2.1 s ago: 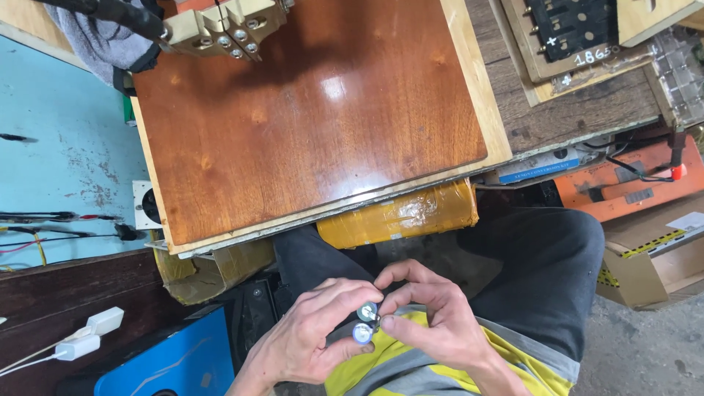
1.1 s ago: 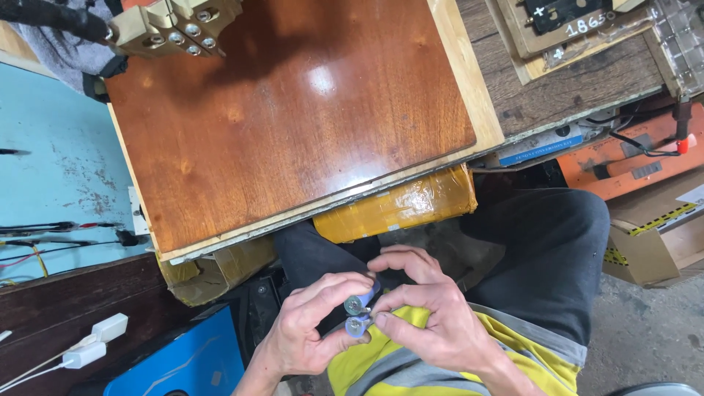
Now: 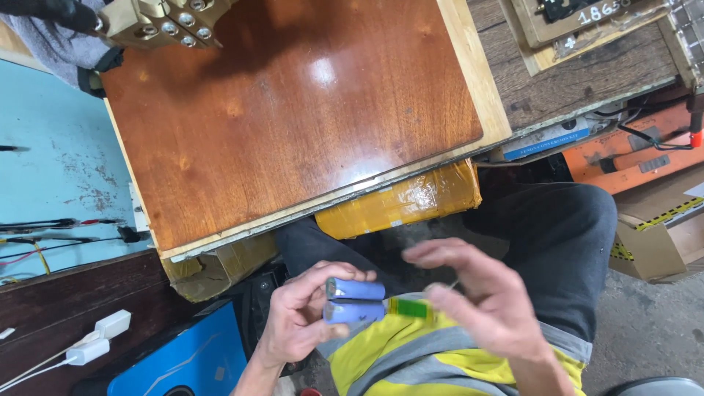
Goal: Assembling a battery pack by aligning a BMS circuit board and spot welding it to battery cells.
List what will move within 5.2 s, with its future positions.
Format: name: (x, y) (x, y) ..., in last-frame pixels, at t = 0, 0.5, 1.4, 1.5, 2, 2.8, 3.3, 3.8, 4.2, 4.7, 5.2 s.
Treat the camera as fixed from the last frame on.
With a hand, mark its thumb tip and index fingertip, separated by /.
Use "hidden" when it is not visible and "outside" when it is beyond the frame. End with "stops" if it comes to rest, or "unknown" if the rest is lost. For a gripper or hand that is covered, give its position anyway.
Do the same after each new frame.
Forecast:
pair of purple battery cells with attached green BMS board: (356, 301) (360, 296) (362, 280) (361, 280) (359, 279) (371, 282) stops
left hand: (352, 327)/(355, 275) (342, 318)/(354, 258) (341, 284)/(356, 240) (341, 283)/(356, 239) (343, 275)/(358, 244) (365, 281)/(381, 260) (388, 303)/(385, 262) (386, 302)/(379, 251) (394, 305)/(380, 248) (392, 301)/(389, 261) (380, 291)/(379, 249)
right hand: (429, 292)/(416, 270) (392, 329)/(385, 291) (376, 305)/(375, 282) (377, 303)/(375, 281) (377, 296)/(370, 276) (376, 292)/(374, 277) (381, 291)/(381, 280) (385, 292)/(385, 277) (384, 294)/(383, 278) (382, 292)/(382, 276) (381, 319)/(384, 252)

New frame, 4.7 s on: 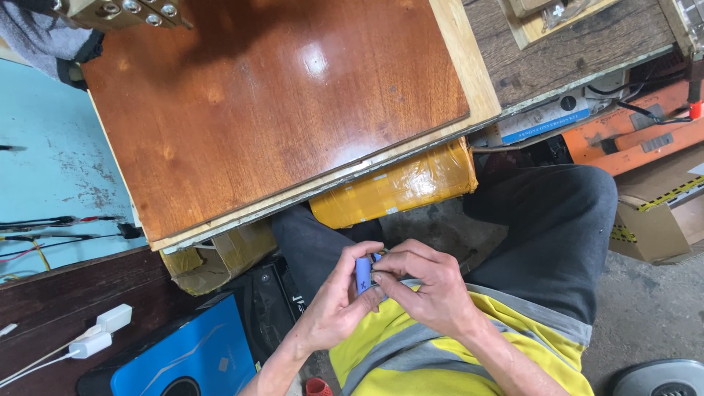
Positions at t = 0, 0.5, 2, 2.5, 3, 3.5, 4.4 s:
pair of purple battery cells with attached green BMS board: (366, 274) (365, 272) (377, 288) stops
left hand: (385, 288)/(382, 248) (372, 278)/(371, 236) (372, 282)/(378, 238) (376, 287)/(376, 237) (383, 290)/(375, 232) (380, 297)/(381, 243) (384, 297)/(386, 253)
right hand: (374, 279)/(374, 263) (375, 306)/(376, 239) (370, 305)/(373, 262) (368, 303)/(372, 267) (367, 306)/(376, 264) (376, 296)/(382, 256) (373, 304)/(381, 262)

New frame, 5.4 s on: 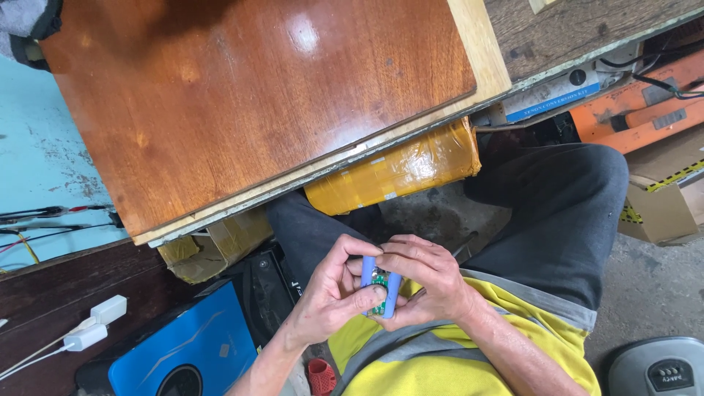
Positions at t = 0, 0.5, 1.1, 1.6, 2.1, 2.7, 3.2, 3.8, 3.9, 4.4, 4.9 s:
pair of purple battery cells with attached green BMS board: (381, 286) (377, 286) (375, 281) (381, 288) (381, 288) (385, 270) (386, 264) (388, 263) (389, 263) (392, 266) (395, 262)
left hand: (383, 294)/(380, 260) (379, 293)/(374, 262) (376, 288)/(375, 242) (377, 297)/(367, 254) (376, 295)/(368, 261) (380, 276)/(374, 258) (387, 278)/(376, 252) (395, 283)/(377, 263) (392, 282)/(373, 265) (402, 294)/(374, 284) (391, 288)/(383, 278)
right hand: (372, 305)/(378, 262) (370, 305)/(382, 251) (370, 307)/(372, 250) (372, 305)/(373, 261) (368, 307)/(373, 257) (373, 285)/(381, 246) (369, 281)/(384, 243) (390, 267)/(387, 247) (392, 267)/(388, 247) (388, 274)/(393, 242) (402, 270)/(397, 239)

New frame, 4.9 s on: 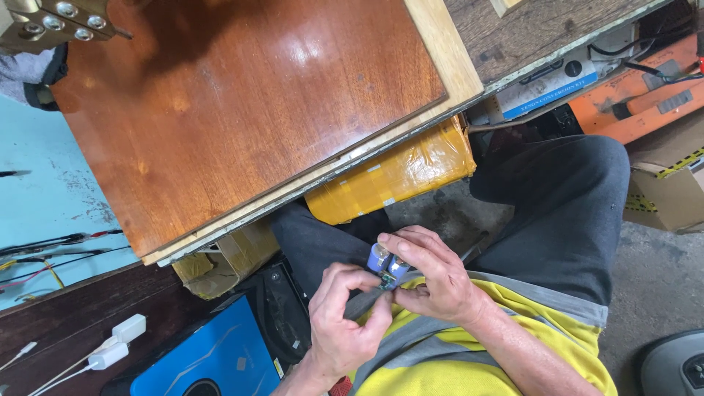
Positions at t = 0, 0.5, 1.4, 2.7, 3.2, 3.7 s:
left hand: (385, 292)/(375, 282) (393, 281)/(370, 272) (378, 286)/(379, 281) (368, 284)/(370, 264) (364, 284)/(364, 264) (406, 307)/(366, 255)
right hand: (399, 274)/(389, 243) (406, 266)/(392, 243) (375, 284)/(387, 241) (377, 297)/(388, 238) stops

